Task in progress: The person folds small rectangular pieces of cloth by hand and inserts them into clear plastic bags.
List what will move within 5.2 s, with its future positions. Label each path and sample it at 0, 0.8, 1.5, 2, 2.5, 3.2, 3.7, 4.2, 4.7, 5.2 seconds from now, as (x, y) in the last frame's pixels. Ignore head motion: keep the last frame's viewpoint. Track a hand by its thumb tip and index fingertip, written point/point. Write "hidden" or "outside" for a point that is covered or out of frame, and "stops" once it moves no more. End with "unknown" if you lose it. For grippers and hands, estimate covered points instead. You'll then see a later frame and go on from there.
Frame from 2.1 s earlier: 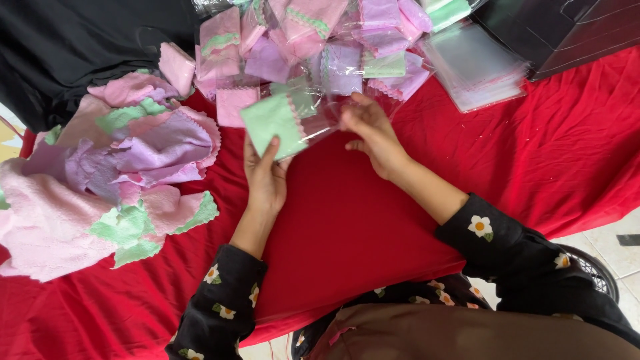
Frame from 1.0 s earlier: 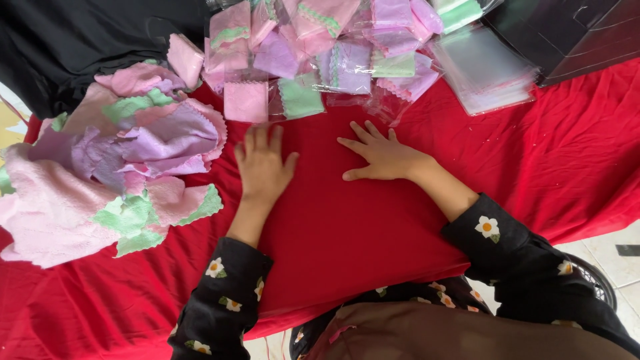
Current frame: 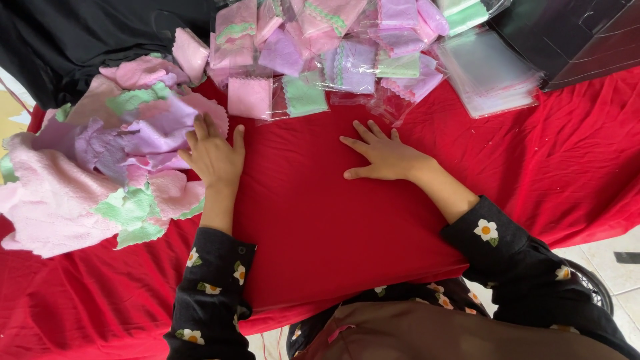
pink and lilac cloth: (182, 121) (331, 161) (339, 152) (336, 153) (341, 160) (345, 153) stops
pink and lilac cloth: (165, 160) (255, 132) (205, 149) (207, 160) stops
left hand: (241, 127)/(206, 116) (314, 151)/(323, 132) (257, 138)/(240, 142) (306, 166)/(297, 122) (285, 185)/(296, 156) (289, 141)/(302, 132) (299, 148)/(303, 136) (316, 153)/(310, 129) (331, 172)/(313, 138) (333, 167)/(311, 138)
right hand: (342, 178)/(346, 142) (346, 159)/(338, 129) (377, 147)/(383, 128) (380, 141)/(371, 103) (386, 161)/(386, 122) (320, 165)/(317, 161) (320, 174)/(313, 135) (319, 178)/(314, 136) (327, 177)/(322, 137) (336, 180)/(325, 126)

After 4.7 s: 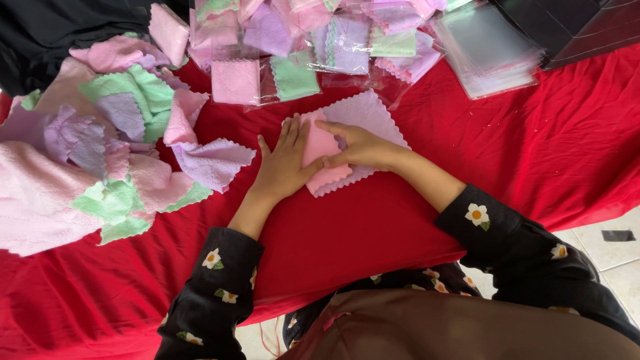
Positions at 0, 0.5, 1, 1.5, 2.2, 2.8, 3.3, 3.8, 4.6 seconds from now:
pink and lilac cloth: (342, 141) (342, 141) (340, 138) (339, 141) (342, 142) (347, 142) (325, 147) (318, 149) (320, 149)
left hand: (327, 158)/(308, 123) (329, 153)/(306, 123) (325, 150)/(303, 118) (339, 163)/(307, 118) (345, 180)/(317, 127) (346, 176)/(329, 128) (321, 152)/(323, 114) (303, 134)/(301, 119) (329, 171)/(312, 128)
right hand: (324, 164)/(318, 121) (332, 166)/(320, 110) (328, 151)/(324, 116) (337, 159)/(327, 112) (341, 163)/(333, 122) (377, 146)/(408, 145) (334, 158)/(330, 145) (327, 188)/(327, 182) (314, 164)/(301, 134)

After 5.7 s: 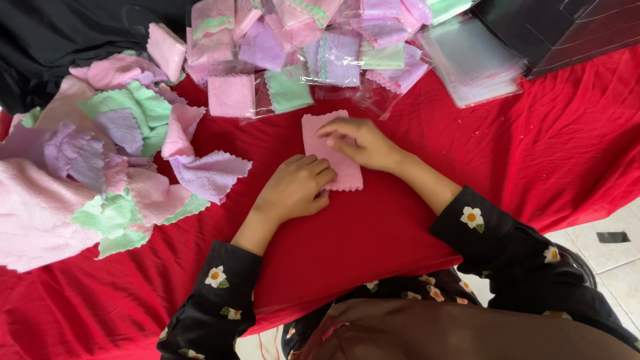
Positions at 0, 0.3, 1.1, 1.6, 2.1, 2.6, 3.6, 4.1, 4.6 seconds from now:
pink and lilac cloth: (332, 152) (326, 151) (320, 148) (321, 160) (321, 158) (329, 160) (329, 156) (323, 157) (323, 157)
clear plastic bag: hidden hidden hidden hidden hidden hidden (468, 58) (423, 51) (296, 110)
left hand: (328, 193)/(329, 182) (317, 181)/(321, 174) (311, 177)/(319, 142) (301, 161)/(294, 124) (298, 150)/(302, 136) (319, 162)/(334, 148) (328, 170)/(329, 144) (310, 154)/(302, 136) (277, 136)/(268, 116)
right hand: (328, 145)/(318, 135) (346, 215)/(317, 162) (328, 171)/(323, 169) (324, 147)/(319, 130) (320, 137)/(318, 131) (323, 142)/(316, 137) (452, 61)/(468, 47) (411, 56)/(412, 21) (324, 144)/(303, 127)

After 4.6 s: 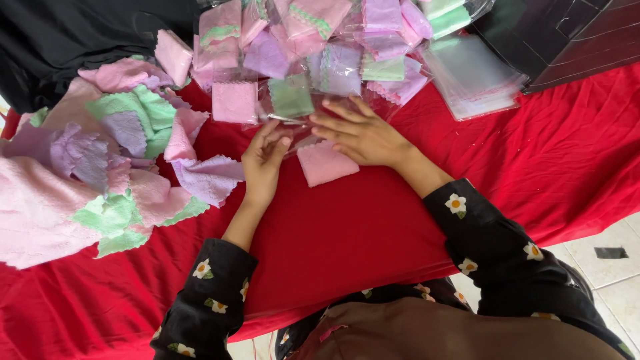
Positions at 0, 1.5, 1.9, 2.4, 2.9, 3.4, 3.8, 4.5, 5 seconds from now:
pink and lilac cloth: (327, 162) (323, 163) (327, 160) (330, 164) (327, 155) (312, 144) (307, 156) (312, 142) (318, 130)
clear plastic bag: (305, 115) (297, 156) (264, 137) (248, 116) (249, 113) (253, 120) (260, 118) (272, 122) (277, 126)
left hand: (285, 139)/(277, 119) (288, 160)/(287, 156) (268, 146)/(252, 128) (261, 136)/(258, 126) (251, 124)/(254, 119) (260, 128)/(264, 117) (260, 129)/(263, 118) (280, 132)/(280, 120) (282, 138)/(280, 117)
right hand: (331, 148)/(312, 131) (321, 157)/(311, 152) (327, 150)/(332, 137) (326, 158)/(327, 134) (330, 153)/(330, 145) (322, 137)/(316, 135) (318, 144)/(309, 144) (324, 133)/(315, 132) (320, 137)/(325, 115)

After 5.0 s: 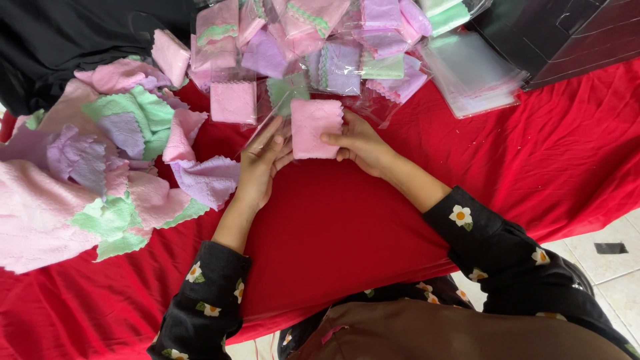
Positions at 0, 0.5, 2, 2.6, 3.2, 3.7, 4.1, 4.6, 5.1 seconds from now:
pink and lilac cloth: (316, 129) (322, 123) (313, 126) (302, 139) (304, 139) (301, 140) (303, 140) (308, 140) (295, 137)
clear plastic bag: (275, 125) (288, 123) (283, 124) (271, 137) (255, 140) (260, 141) (260, 145) (265, 133) (263, 131)
left hand: (280, 137)/(278, 116) (289, 144)/(285, 121) (303, 152)/(294, 124) (304, 149)/(293, 127) (292, 142)/(278, 110) (310, 150)/(298, 123) (296, 145)/(295, 125) (292, 143)/(290, 121) (306, 148)/(292, 126)
right hand: (319, 136)/(324, 113) (319, 131)/(331, 102) (331, 122)/(317, 128) (322, 133)/(306, 140) (323, 132)/(306, 140) (325, 128)/(301, 140) (317, 138)/(305, 140) (304, 165)/(315, 134) (318, 136)/(303, 141)

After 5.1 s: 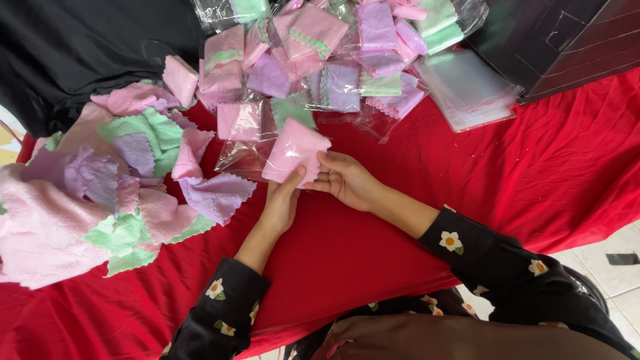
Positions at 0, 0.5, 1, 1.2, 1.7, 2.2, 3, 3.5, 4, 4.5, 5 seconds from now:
pink and lilac cloth: (296, 153) (290, 150) (290, 150) (294, 152) (270, 147) (336, 177) (308, 18) stops
pink and lilac cloth: (202, 180) (202, 180) (202, 180) (202, 180) (202, 180) (202, 180) (199, 172) (257, 172) (313, 162) (310, 150) (311, 169)
clear plastic bag: (265, 148) (270, 144) (280, 144) (294, 156) (282, 154) (330, 200) (308, 18) stops
left hand: (306, 164)/(293, 143) (288, 153)/(286, 138) (274, 151)/(278, 139) (294, 157)/(295, 146) (266, 149)/(281, 151) (293, 158)/(337, 173) (230, 177)/(240, 167) (284, 167)/(284, 163) (287, 172)/(290, 160) (246, 147)/(247, 143) (239, 140)/(212, 131)
right hand: (317, 152)/(304, 157) (312, 162)/(299, 158) (312, 161)/(300, 158) (314, 164)/(303, 163) (344, 132)/(336, 125) (339, 158)/(325, 152) (330, 171)/(331, 148) (305, 191)/(298, 164) (341, 130)/(339, 130) (356, 110)/(357, 116) (359, 107)/(363, 102)

